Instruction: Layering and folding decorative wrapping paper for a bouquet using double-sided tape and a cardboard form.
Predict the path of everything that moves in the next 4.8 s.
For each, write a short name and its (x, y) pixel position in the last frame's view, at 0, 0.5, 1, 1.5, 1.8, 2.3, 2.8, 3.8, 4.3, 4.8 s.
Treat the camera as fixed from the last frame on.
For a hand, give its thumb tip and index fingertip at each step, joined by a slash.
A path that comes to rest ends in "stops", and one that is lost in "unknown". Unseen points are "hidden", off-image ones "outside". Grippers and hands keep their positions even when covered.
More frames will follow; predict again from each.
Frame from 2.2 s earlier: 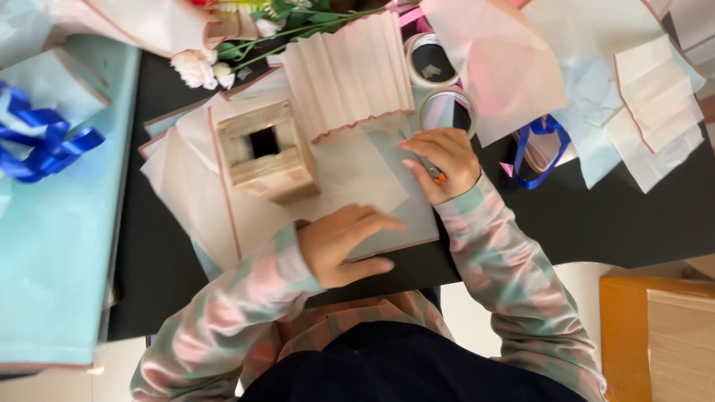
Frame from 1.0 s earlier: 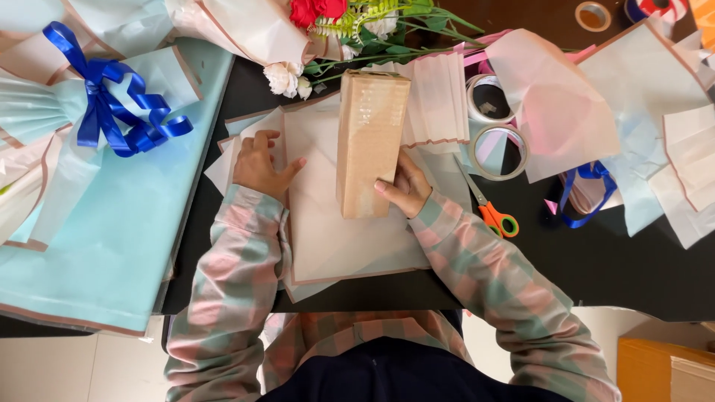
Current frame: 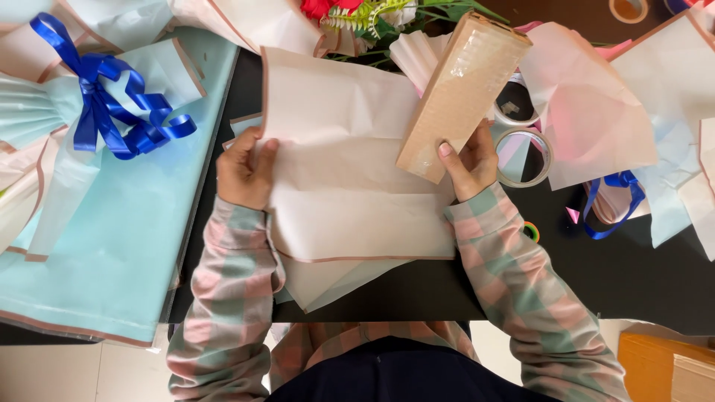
tall cardboard box form: (461, 98) (423, 124) hidden hidden hidden hidden hidden hidden hidden (380, 108)
large pale wrapping sheet with rose-gold edge: (357, 162) (223, 92) (379, 120) (429, 129) (408, 120) (421, 124) (426, 117) (414, 131) (419, 128) (405, 186)
left hand: (272, 144)/(274, 137) (120, 139)/(97, 117) (229, 116)/(227, 105) (300, 116)/(306, 131) (279, 120)/(293, 141) (308, 131)/(304, 142) (291, 125)/(297, 127) (305, 133)/(301, 138) (307, 130)/(304, 130) (285, 133)/(291, 132)
right hand: (445, 143)/(469, 103) (430, 160)/(449, 118) (462, 161)/(467, 112) (588, 128)/(510, 86) (506, 135)/(496, 144) (517, 128)/(509, 138) (518, 121)/(510, 131) (505, 128)/(501, 132) (508, 133)/(506, 124) (498, 158)/(505, 162)

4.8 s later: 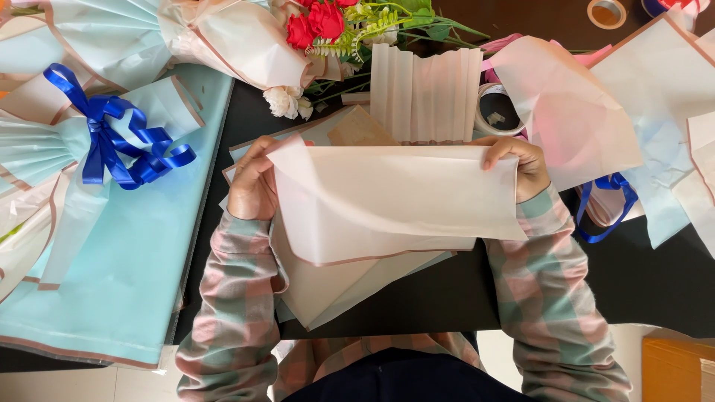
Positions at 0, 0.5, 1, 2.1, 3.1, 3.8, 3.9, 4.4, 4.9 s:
large pale wrapping sheet with rose-gold edge: (397, 199) (381, 203) (395, 198) (379, 187) (381, 163) (390, 162) (400, 147) (506, 57) (521, 81)
left hand: (274, 156)/(281, 154) (275, 156)/(289, 152) (288, 175)/(282, 139) (278, 161)/(263, 124) (294, 159)/(291, 158) (301, 159)/(301, 155) (309, 154)/(311, 149) (429, 168)/(432, 143) (488, 181)/(491, 161)
right hand: (480, 167)/(488, 171) (478, 166)/(489, 180) (492, 159)/(485, 145) (477, 155)/(482, 125) (473, 146)/(473, 139) (488, 142)/(488, 140) (503, 134)/(503, 135) (601, 120)/(595, 125) (566, 136)/(598, 118)

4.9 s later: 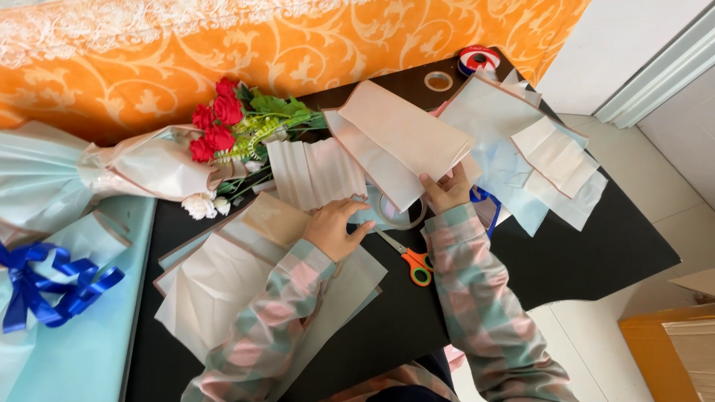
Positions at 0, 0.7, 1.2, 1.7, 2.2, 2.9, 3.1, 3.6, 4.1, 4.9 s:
tall cardboard box form: (277, 220) (277, 220) (277, 220) (227, 263) (209, 247) (246, 203) (246, 204) (216, 218) (220, 218) (207, 220)
large pale wrapping sheet with rose-gold edge: (400, 140) (395, 135) (410, 120) stops
small creased pale wrapping sheet: (218, 290) (218, 290) (218, 290) (218, 290) (270, 305) (248, 254) (236, 227) (249, 226) (271, 238) (278, 245)
left hand: (370, 222)/(368, 206) (374, 221)/(370, 206) (330, 211)/(328, 204) (228, 276)/(204, 253) (225, 276)/(197, 265) (177, 251)/(175, 253) (175, 257)/(156, 249) (240, 270)/(212, 234) (266, 279)/(247, 250) (250, 273)/(238, 251)
right hand: (422, 172)/(440, 154) (411, 181)/(415, 165) (368, 214)/(363, 202) (310, 281)/(304, 227) (309, 266)/(303, 226) (346, 224)/(353, 191) (346, 227)/(355, 191) (328, 232)/(331, 202) (324, 239)/(329, 208) (314, 248)/(320, 217)

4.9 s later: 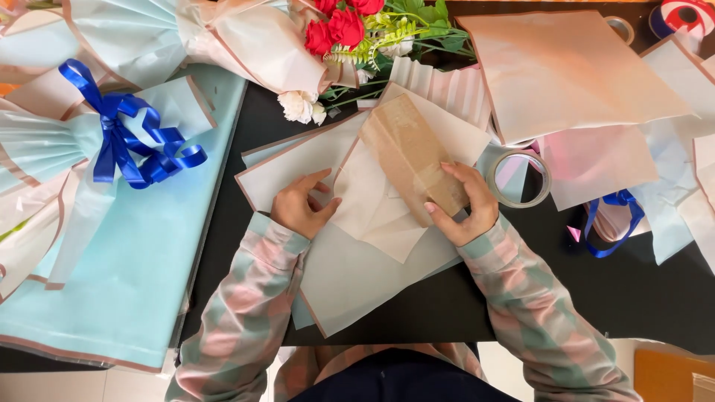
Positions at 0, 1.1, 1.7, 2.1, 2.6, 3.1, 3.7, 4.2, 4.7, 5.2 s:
tall cardboard box form: (413, 159) (423, 155) (422, 155) (426, 148) (417, 154) (384, 174) (369, 210) (387, 209) (399, 216) (400, 206)
small creased pale wrapping sheet: (385, 184) (374, 178) (328, 143) (316, 121) (326, 134) (322, 113) (356, 125) (371, 163) (387, 172) (388, 156)
left hand: (334, 200)/(328, 172) (344, 204)/(344, 196) (344, 209)/(342, 190) (339, 190)/(342, 177) (350, 198)/(353, 186) (374, 214)/(376, 190) (372, 253)/(359, 197) (377, 255)/(358, 180) (374, 253)/(361, 200) (377, 253)/(354, 196)
right hand: (426, 201)/(448, 169) (436, 205)/(457, 167) (438, 212)/(461, 172) (438, 211)/(466, 170) (430, 216)/(459, 175) (392, 241)/(435, 184) (421, 220)/(465, 172) (415, 220)/(412, 202) (389, 256)/(408, 195) (391, 251)/(406, 201)

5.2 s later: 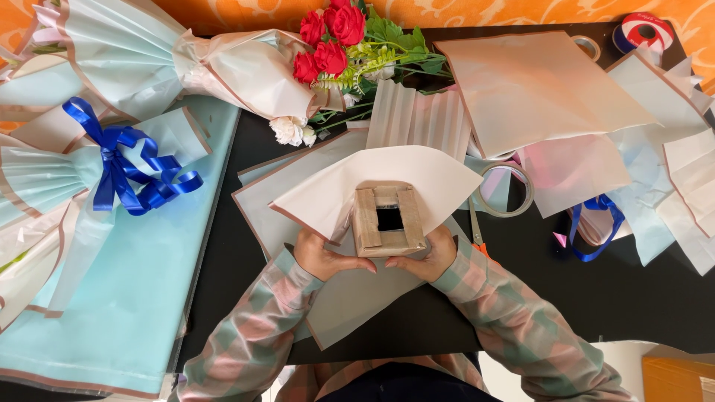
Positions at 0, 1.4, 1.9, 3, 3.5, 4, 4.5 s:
small creased pale wrapping sheet: (374, 173) (373, 162) (337, 137) (329, 129) (330, 125) (342, 126) (338, 124)
left hand: (369, 267)/(344, 212) (323, 201)/(330, 203) (304, 192)/(311, 188) (316, 192)/(316, 196) (308, 196)/(308, 204) (321, 200)/(319, 207) (320, 196)/(318, 203)
right hand: (382, 263)/(393, 215) (418, 202)/(418, 193) (414, 190)/(415, 173) (395, 182)/(392, 180) (400, 182)/(405, 172) (392, 187)/(391, 184) (403, 185)/(397, 185)

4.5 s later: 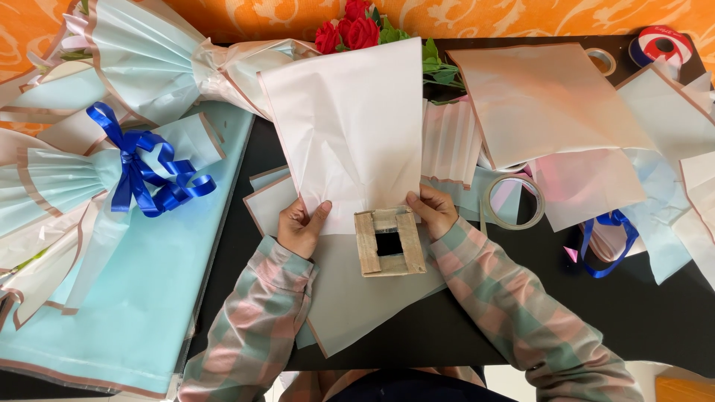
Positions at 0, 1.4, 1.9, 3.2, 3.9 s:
tall cardboard box form: (390, 242) (417, 203) (426, 191) (400, 208) (399, 204)
small creased pale wrapping sheet: (349, 132) (262, 103) (281, 114) (317, 122) (324, 124)
left hand: (328, 203)/(327, 210) (281, 187)/(284, 200) (285, 184)/(290, 198) (311, 196)/(309, 191) (316, 197)/(314, 194)
right hand: (410, 193)/(404, 193) (405, 243)/(410, 211) (415, 224)/(443, 179) (383, 252)/(390, 206) (389, 249)/(402, 189)

